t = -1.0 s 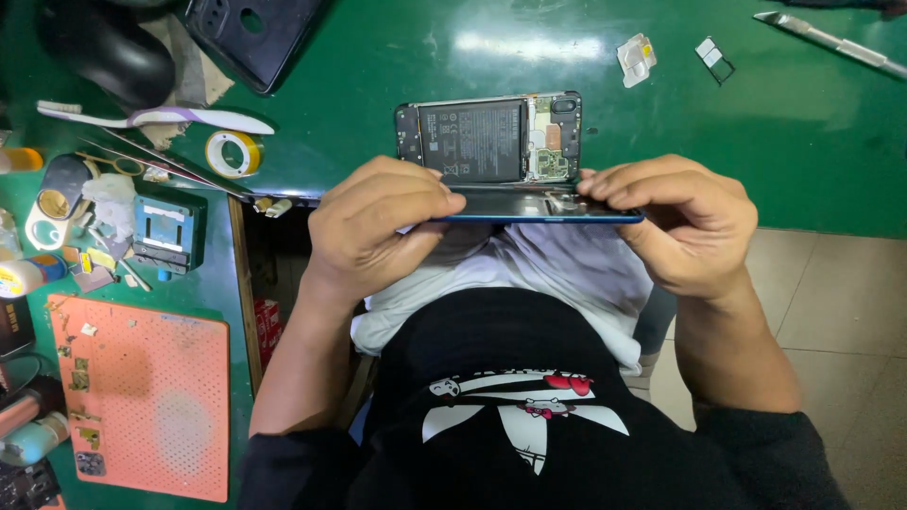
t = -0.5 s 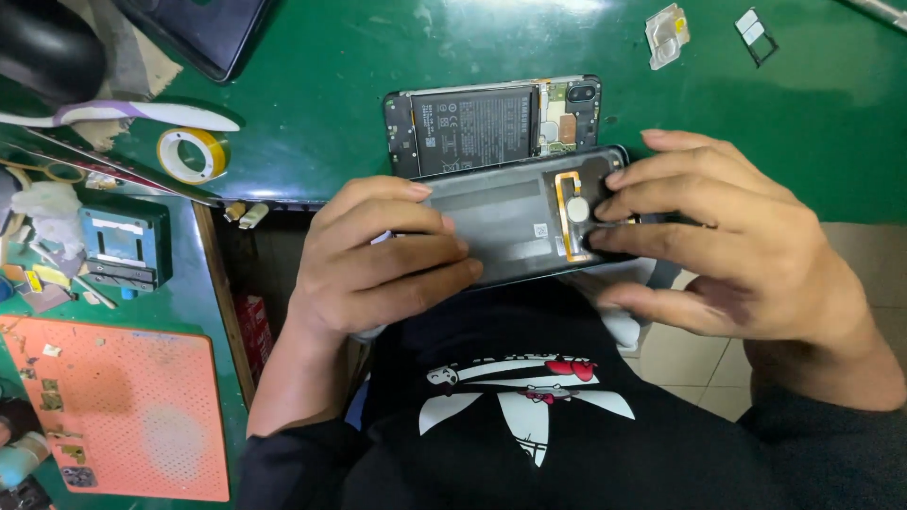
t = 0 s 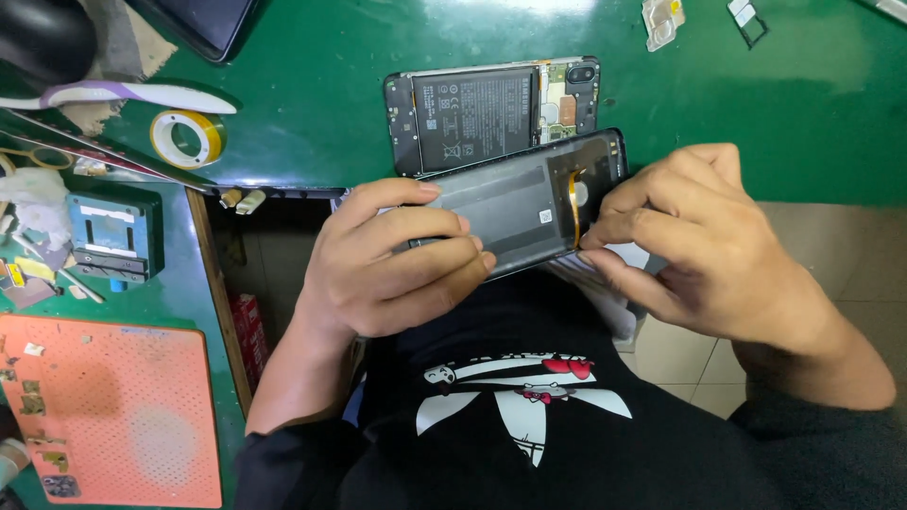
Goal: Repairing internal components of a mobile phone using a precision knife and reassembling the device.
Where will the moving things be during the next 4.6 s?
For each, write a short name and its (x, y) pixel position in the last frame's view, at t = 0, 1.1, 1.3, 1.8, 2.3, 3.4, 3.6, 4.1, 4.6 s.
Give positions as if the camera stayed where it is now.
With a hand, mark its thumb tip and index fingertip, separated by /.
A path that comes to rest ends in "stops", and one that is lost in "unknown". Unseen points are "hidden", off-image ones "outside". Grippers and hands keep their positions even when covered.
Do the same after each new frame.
blue phone back cover: (507, 210) (489, 144) (509, 173) (521, 170) (516, 150) (512, 150) (514, 151) (522, 129) (501, 122)
left hand: (492, 248)/(473, 268) (429, 136)/(476, 128) (439, 145)/(496, 100) (487, 156)/(549, 79) (486, 151)/(537, 62) (486, 137)/(528, 69) (484, 142)/(528, 74) (420, 89)/(495, 81) (441, 189)/(505, 36)
right hand: (579, 248)/(599, 241) (544, 61)/(559, 58) (545, 55)/(561, 53) (550, 59)/(579, 66) (596, 82)/(572, 63) (588, 60)/(550, 52) (610, 47)/(554, 47) (627, 148)/(637, 91) (621, 72)/(615, 62)

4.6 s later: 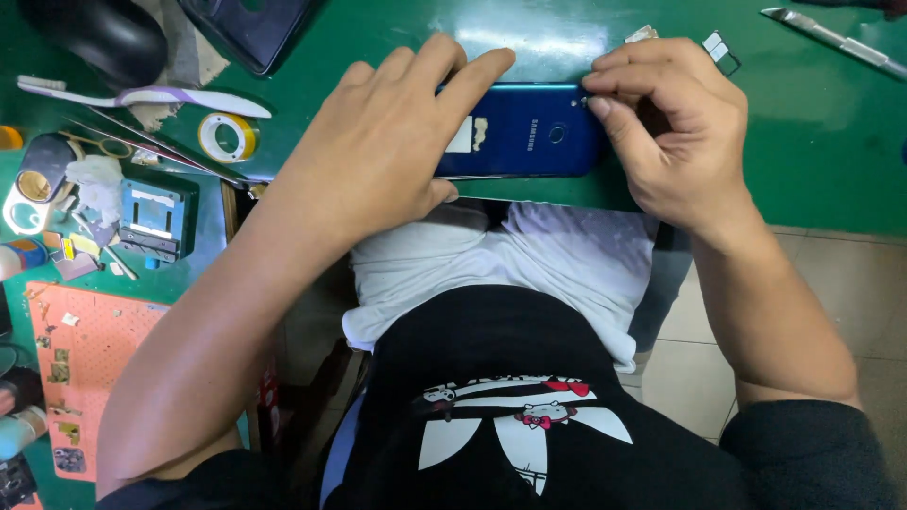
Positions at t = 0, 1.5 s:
left hand: (443, 190)/(499, 57) (443, 190)/(469, 75)
right hand: (598, 90)/(592, 82) (546, 182)/(559, 85)

